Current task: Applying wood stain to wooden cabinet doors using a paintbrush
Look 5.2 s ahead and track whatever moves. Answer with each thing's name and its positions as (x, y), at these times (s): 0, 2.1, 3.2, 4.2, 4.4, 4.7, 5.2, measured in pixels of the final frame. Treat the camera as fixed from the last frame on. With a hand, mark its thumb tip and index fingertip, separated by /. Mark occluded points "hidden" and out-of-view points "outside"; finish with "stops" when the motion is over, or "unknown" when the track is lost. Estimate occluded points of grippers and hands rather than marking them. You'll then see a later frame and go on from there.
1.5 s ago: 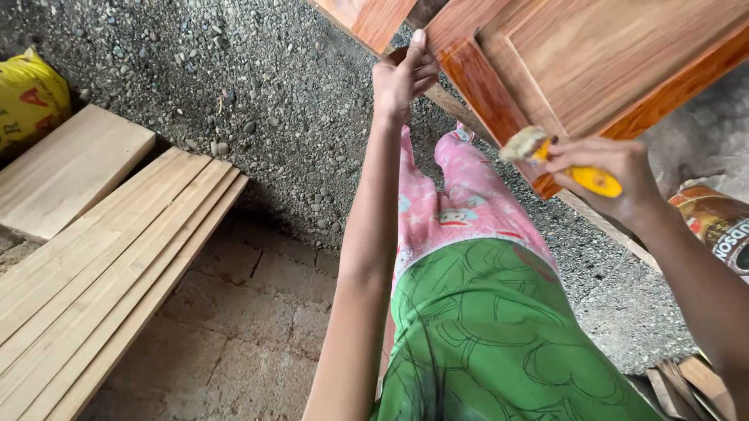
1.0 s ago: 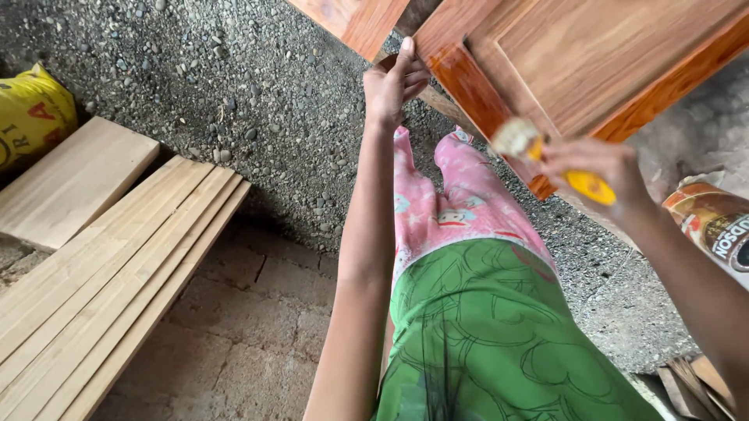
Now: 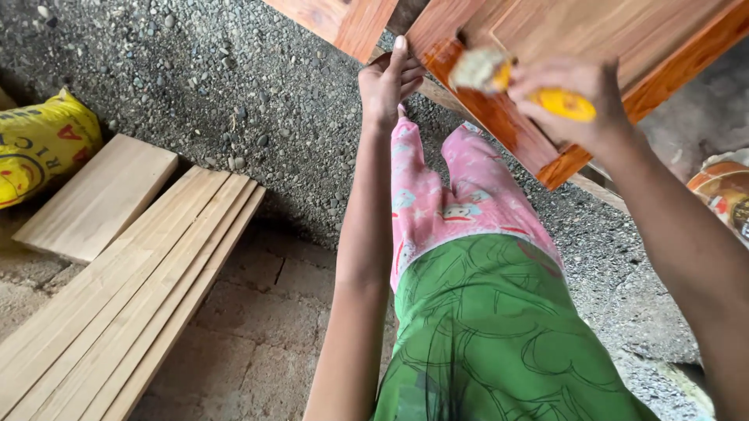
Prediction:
yellow-handled paintbrush: (522, 85) (608, 201) (605, 173) (589, 166) (586, 186) (594, 193) (596, 188)
right hand: (511, 106)/(515, 96) (604, 214)/(598, 208) (601, 186)/(599, 179) (588, 188)/(587, 179) (587, 204)/(580, 196) (599, 209)/(586, 203) (601, 203)/(592, 200)

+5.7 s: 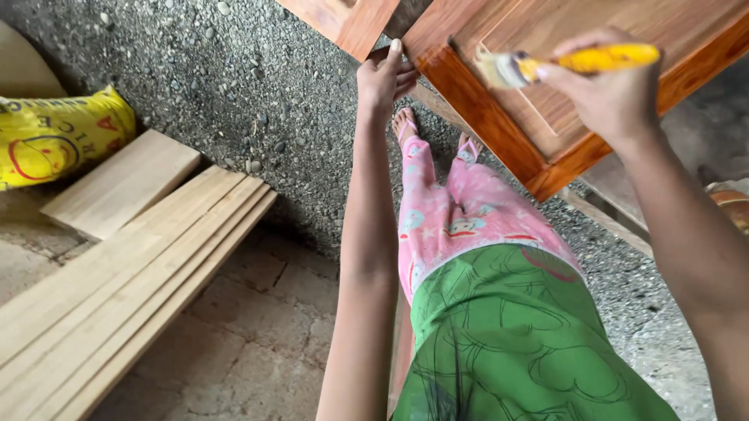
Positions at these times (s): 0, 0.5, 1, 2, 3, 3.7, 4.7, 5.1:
yellow-handled paintbrush: (562, 64) (534, 56) (496, 24) (563, 151) (459, 83) (485, 108) (472, 98) (469, 101)
right hand: (540, 66)/(558, 57) (515, 63)/(531, 56) (493, 30)/(505, 26) (553, 140)/(568, 147) (454, 100)/(453, 92) (472, 119)/(474, 117) (452, 106)/(459, 112) (451, 105)/(456, 112)

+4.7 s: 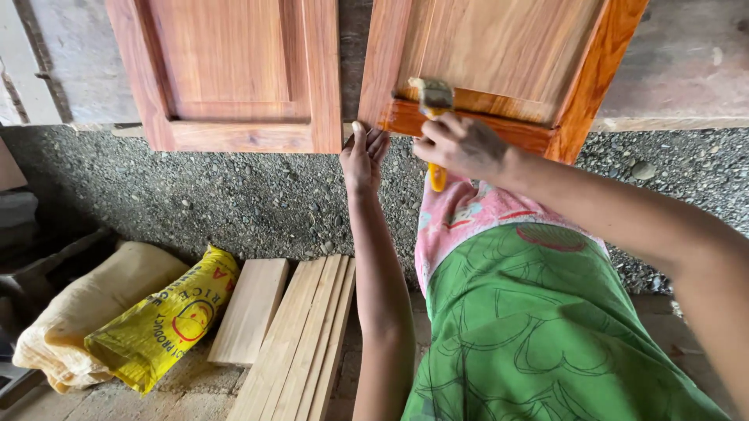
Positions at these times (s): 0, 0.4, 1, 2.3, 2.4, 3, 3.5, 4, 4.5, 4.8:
yellow-handled paintbrush: (435, 131) (435, 133) (477, 141) (534, 149) (541, 153) (455, 92) (492, 96) (555, 102) (560, 98) (479, 92)
right hand: (422, 147)/(431, 148) (423, 145)/(431, 148) (468, 158)/(472, 158) (527, 154)/(525, 164) (528, 155)/(527, 162) (450, 102)/(460, 102) (477, 100)/(496, 97) (540, 105)/(564, 107) (544, 97)/(561, 97) (466, 105)/(471, 95)

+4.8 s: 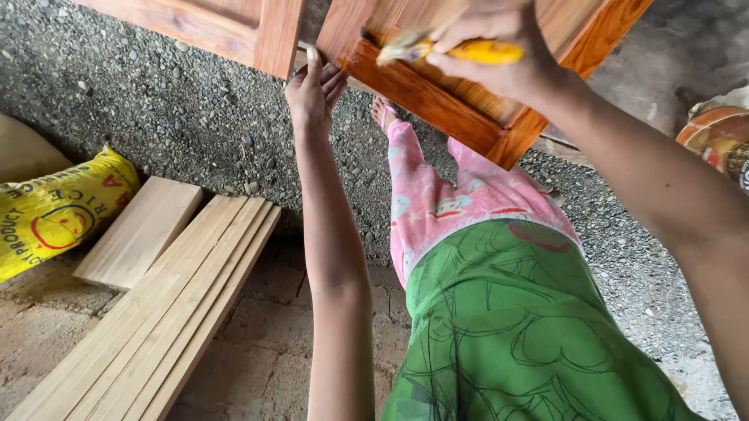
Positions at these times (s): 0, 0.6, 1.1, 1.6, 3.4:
yellow-handled paintbrush: (448, 50) (524, 133) (585, 54) (572, 70) hidden
right hand: (430, 61)/(438, 51) (520, 153)/(515, 141) (570, 15)/(603, 28) (557, 47)/(577, 65) (578, 14)/outside

